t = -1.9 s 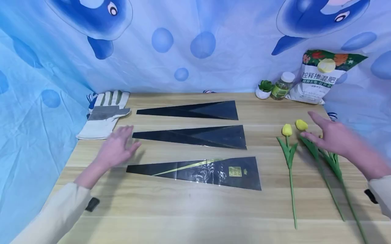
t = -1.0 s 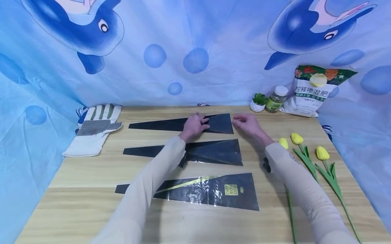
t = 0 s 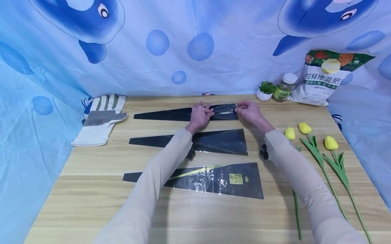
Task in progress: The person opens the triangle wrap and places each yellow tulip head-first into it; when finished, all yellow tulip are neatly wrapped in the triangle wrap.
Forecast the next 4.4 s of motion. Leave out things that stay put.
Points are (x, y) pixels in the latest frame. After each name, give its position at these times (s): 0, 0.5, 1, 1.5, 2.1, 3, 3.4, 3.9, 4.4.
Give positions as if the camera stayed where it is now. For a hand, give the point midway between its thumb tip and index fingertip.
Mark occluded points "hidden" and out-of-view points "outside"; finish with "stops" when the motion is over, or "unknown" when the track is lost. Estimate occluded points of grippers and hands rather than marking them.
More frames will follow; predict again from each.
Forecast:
left hand: (210, 112) (212, 113) (210, 115) (219, 113) (219, 113) (214, 108) stops
right hand: (235, 106) (234, 108) (233, 108) (232, 109) (233, 109) (234, 109) (237, 106) (227, 98) (227, 101)

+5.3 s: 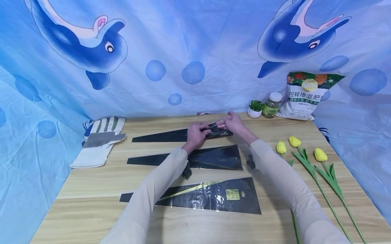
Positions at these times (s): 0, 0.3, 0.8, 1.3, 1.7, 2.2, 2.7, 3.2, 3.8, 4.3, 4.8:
right hand: (224, 114) (226, 114) (250, 116) (294, 163) (287, 177) (285, 178) (285, 178) (274, 144) (231, 124) (227, 125) (226, 126)

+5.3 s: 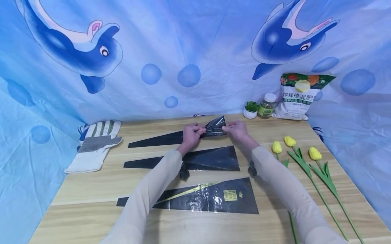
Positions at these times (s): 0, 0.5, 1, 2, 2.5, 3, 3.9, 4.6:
left hand: (202, 129) (201, 128) (208, 130) (210, 131) (207, 127) (209, 129) (206, 129) (205, 129)
right hand: (223, 126) (222, 127) (220, 128) (221, 128) (222, 125) (213, 124) stops

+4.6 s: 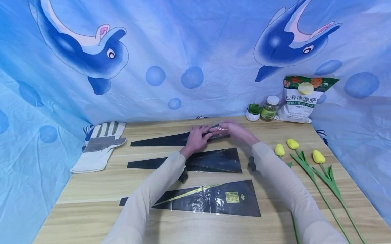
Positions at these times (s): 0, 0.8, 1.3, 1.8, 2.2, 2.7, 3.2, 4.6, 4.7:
yellow tulip: (288, 190) (288, 190) (288, 190) (287, 189) (286, 189) (287, 175) (283, 153) (264, 120) (262, 120)
right hand: (214, 126) (260, 132) (290, 182) (286, 185) (284, 185) (286, 168) (284, 146) (270, 113) (268, 114)

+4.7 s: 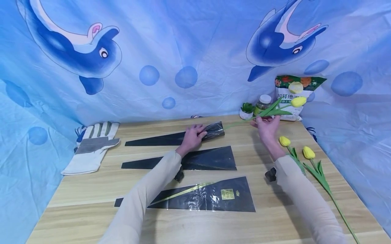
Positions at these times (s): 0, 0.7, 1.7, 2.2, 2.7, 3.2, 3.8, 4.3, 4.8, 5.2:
yellow tulip: (255, 118) (245, 122) (237, 123) (227, 125) (223, 127) (222, 128) (218, 130) (215, 131) (210, 134) (209, 134)
right hand: (261, 112) (251, 117) (252, 115) (243, 118) (240, 119) (242, 121) (237, 123) (236, 125) (229, 129) (228, 132)

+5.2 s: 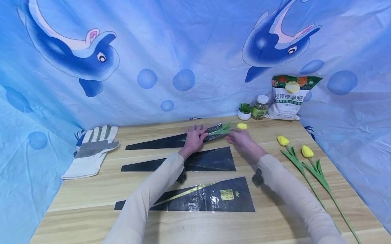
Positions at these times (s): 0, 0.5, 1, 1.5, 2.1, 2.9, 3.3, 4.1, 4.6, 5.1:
yellow tulip: (208, 135) (207, 135) (206, 136) (201, 137) (196, 137) (194, 138) (193, 138) (192, 138) (191, 138) (187, 138)
right hand: (227, 133) (232, 133) (243, 128) (234, 129) (227, 130) (227, 132) (226, 131) (225, 131) (224, 132) (222, 130)

